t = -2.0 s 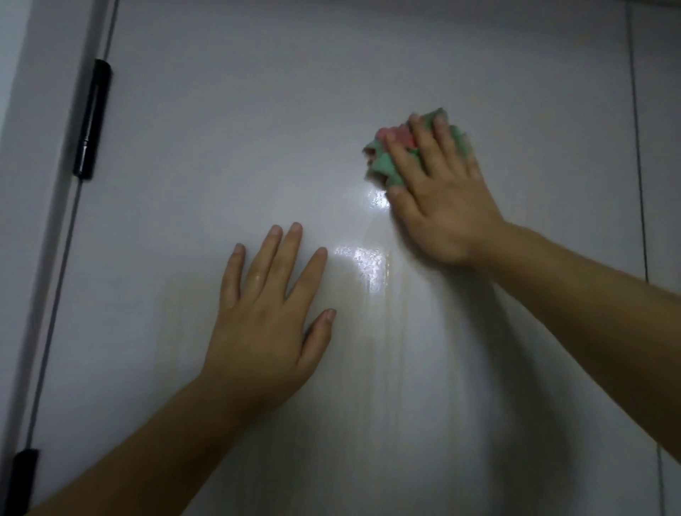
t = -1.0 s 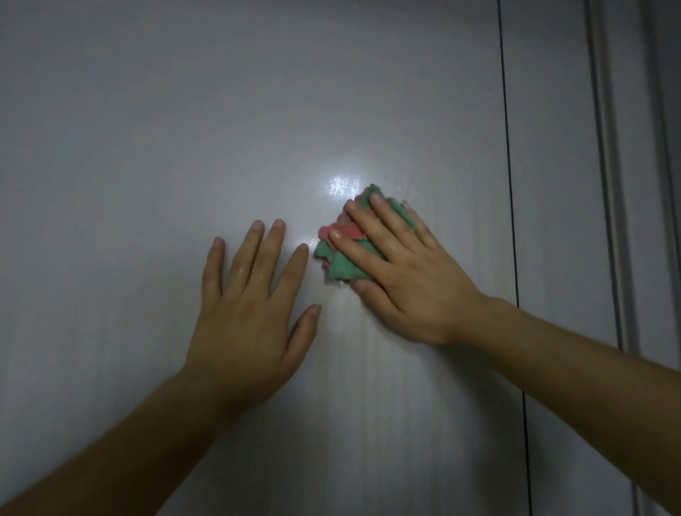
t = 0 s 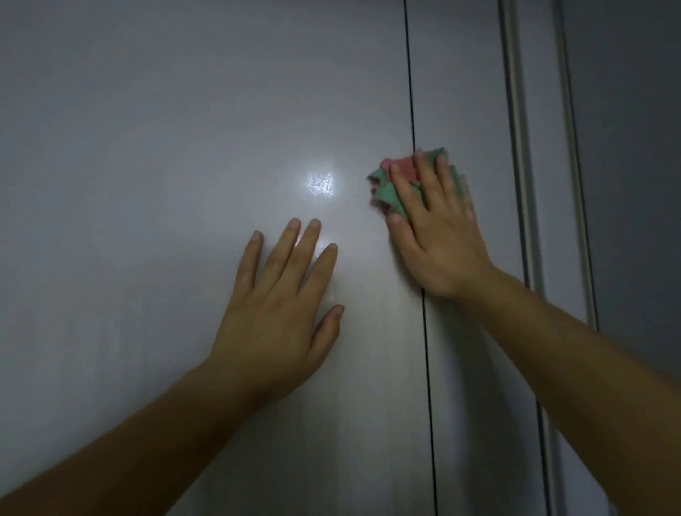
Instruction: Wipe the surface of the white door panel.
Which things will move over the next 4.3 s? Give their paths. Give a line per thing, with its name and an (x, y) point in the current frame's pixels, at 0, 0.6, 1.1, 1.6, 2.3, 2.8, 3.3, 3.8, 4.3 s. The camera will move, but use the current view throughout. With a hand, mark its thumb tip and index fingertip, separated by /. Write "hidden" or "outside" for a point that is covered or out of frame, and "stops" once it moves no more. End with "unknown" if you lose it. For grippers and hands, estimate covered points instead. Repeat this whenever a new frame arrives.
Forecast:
green and pink cloth: (417, 184) (463, 222) (494, 289) (449, 321) (399, 262) (301, 298) (225, 340) (164, 342) (84, 302)
left hand: (336, 302)/(325, 247) (379, 309)/(364, 257) (385, 313)/(370, 257) (366, 321)/(353, 264) (288, 337)/(278, 276) (223, 377)/(221, 312) (111, 393)/(111, 326) (11, 413)/(10, 339) outside
right hand: (393, 211)/(397, 159) (436, 246)/(449, 198) (467, 310)/(488, 262) (423, 353)/(432, 298) (374, 291)/(384, 238) (281, 338)/(280, 276) (216, 383)/(198, 323) (160, 391)/(131, 333) (82, 350)/(52, 290)

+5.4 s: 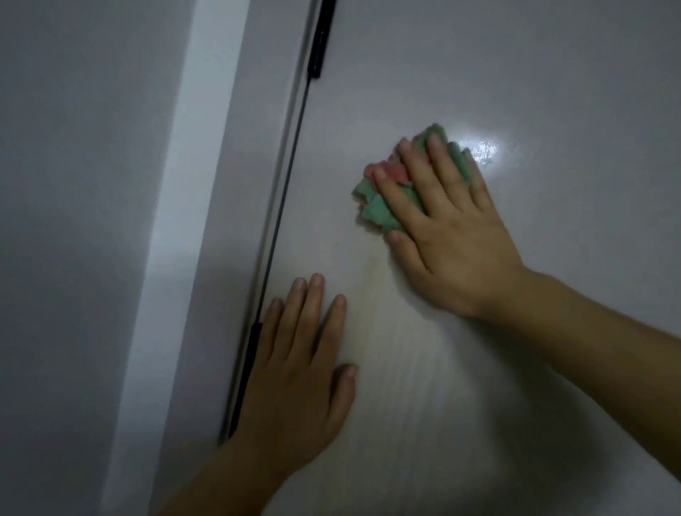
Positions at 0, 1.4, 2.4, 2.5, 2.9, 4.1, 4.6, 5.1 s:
green and pink cloth: (411, 179) (384, 334) (483, 306) (504, 298) (555, 313) outside outside outside
left hand: (344, 360)/(335, 297) (325, 417)/(313, 355) (330, 426)/(318, 368) (338, 425)/(324, 366) (405, 419)/(398, 356) (601, 459)/(592, 392) (667, 482)/(645, 417) outside
right hand: (393, 225)/(386, 164) (378, 378)/(357, 322) (465, 345)/(456, 291) (477, 333)/(482, 275) (529, 345)/(540, 289) (674, 425)/outside outside outside

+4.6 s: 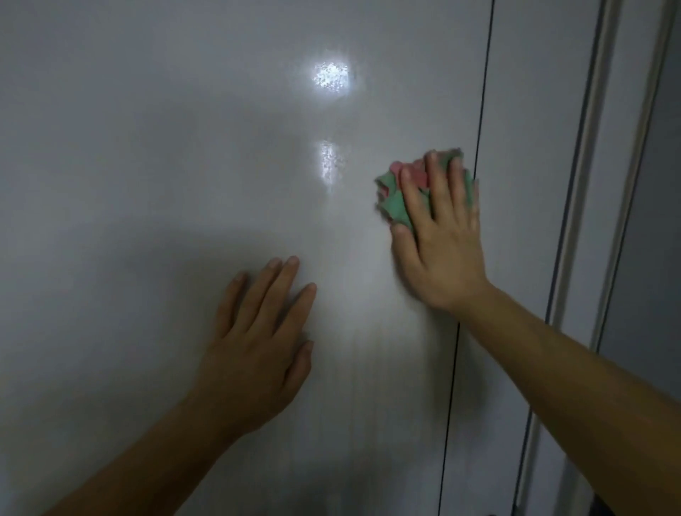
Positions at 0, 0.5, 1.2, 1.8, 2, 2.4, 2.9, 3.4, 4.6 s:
green and pink cloth: (424, 188) (471, 225) (523, 296) (501, 305) (477, 307) (460, 285) (413, 335) (453, 410) (370, 332)
left hand: (304, 334)/(301, 287) (374, 334)/(378, 284) (400, 329)/(399, 284) (394, 356)/(395, 305) (397, 357)/(398, 304) (366, 392)/(366, 339) (340, 468)/(343, 408) (358, 476)/(361, 428) (310, 481)/(305, 418)
right hand: (399, 219)/(410, 165) (447, 248)/(464, 199) (496, 315)/(516, 273) (471, 321)/(490, 280) (450, 329)/(463, 286) (431, 303)/(452, 262) (388, 352)/(405, 310) (426, 424)/(445, 387) (354, 353)/(351, 310)

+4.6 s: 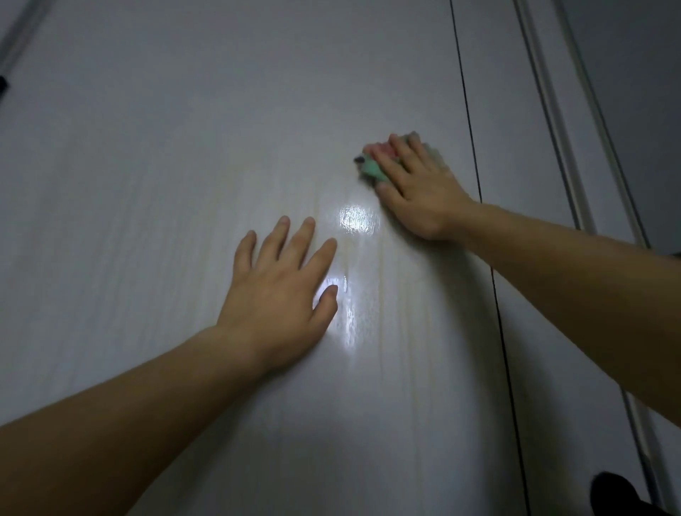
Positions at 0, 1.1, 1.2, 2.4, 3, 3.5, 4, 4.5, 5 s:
green and pink cloth: (394, 159) (397, 253) (416, 230) (281, 142) (215, 144) (121, 159) (48, 174) (104, 166) (126, 213)
left hand: (333, 283)/(330, 233) (300, 284)/(300, 240) (301, 286)/(301, 240) (184, 308)/(188, 240) (95, 293)/(98, 239) (16, 312)/(35, 256) outside/(26, 260) outside/(10, 261) outside
right hand: (380, 180)/(376, 143) (390, 285)/(377, 236) (401, 254)/(401, 208) (258, 166)/(257, 129) (189, 170)/(192, 130) (96, 189)/(93, 144) (28, 204)/(24, 159) (87, 194)/(73, 153) (109, 246)/(95, 199)

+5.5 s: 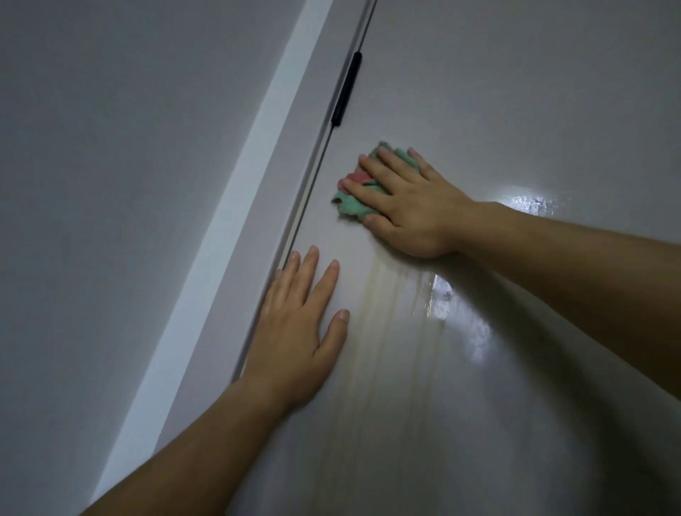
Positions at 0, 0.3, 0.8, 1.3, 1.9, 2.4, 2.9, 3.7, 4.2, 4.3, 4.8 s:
green and pink cloth: (372, 181) (342, 182) (338, 233) (384, 194) (400, 226) (412, 268) (481, 224) (576, 246) (659, 227) (680, 222) outside
left hand: (344, 308)/(334, 256) (338, 313)/(327, 260) (325, 371)/(307, 309) (321, 359)/(308, 303) (323, 363)/(309, 305) (325, 362)/(308, 305) (378, 346)/(364, 291) (494, 364)/(479, 300) (540, 372)/(514, 308) (567, 382)/(544, 314) (580, 387)/(545, 321)
right hand: (362, 211)/(344, 172) (328, 211)/(314, 173) (328, 267)/(307, 226) (373, 223)/(358, 185) (384, 264)/(371, 215) (409, 308)/(385, 260) (471, 258)/(453, 210) (566, 287)/(540, 233) (633, 263)/(620, 206) (643, 256)/(641, 197) outside

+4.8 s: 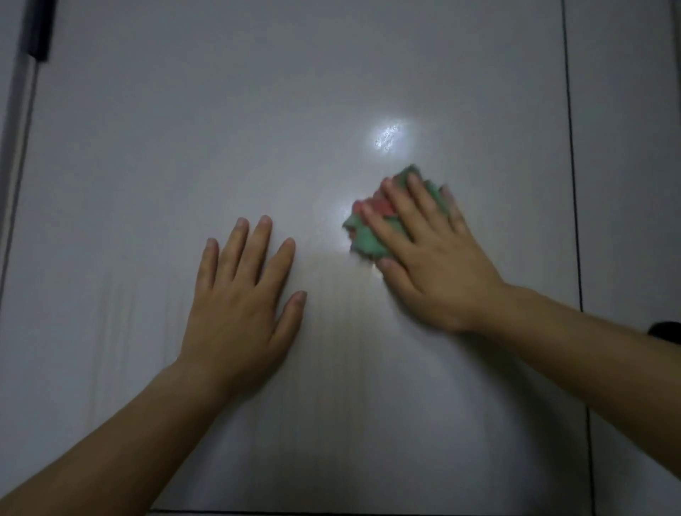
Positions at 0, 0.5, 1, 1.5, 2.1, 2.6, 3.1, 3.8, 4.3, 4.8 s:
green and pink cloth: (393, 214) (434, 240) (508, 219) (626, 208) (515, 283) (514, 356) (577, 315) (569, 365) (605, 422) (639, 504)
left hand: (298, 291)/(283, 243) (377, 305)/(368, 251) (388, 304)/(363, 259) (462, 335)/(449, 281) (426, 337)/(423, 280) (454, 381)/(448, 317) (464, 393)/(461, 328) (469, 396)/(463, 329) (479, 452)/(477, 382) (483, 463)/(482, 393)
right hand: (384, 255)/(369, 200) (417, 279)/(410, 223) (474, 239)/(501, 187) (582, 203)/(631, 180) (471, 298)/(510, 252) (489, 390)/(500, 333) (527, 328)/(580, 291) (527, 388)/(554, 336) (566, 441)/(592, 386) outside/(630, 464)

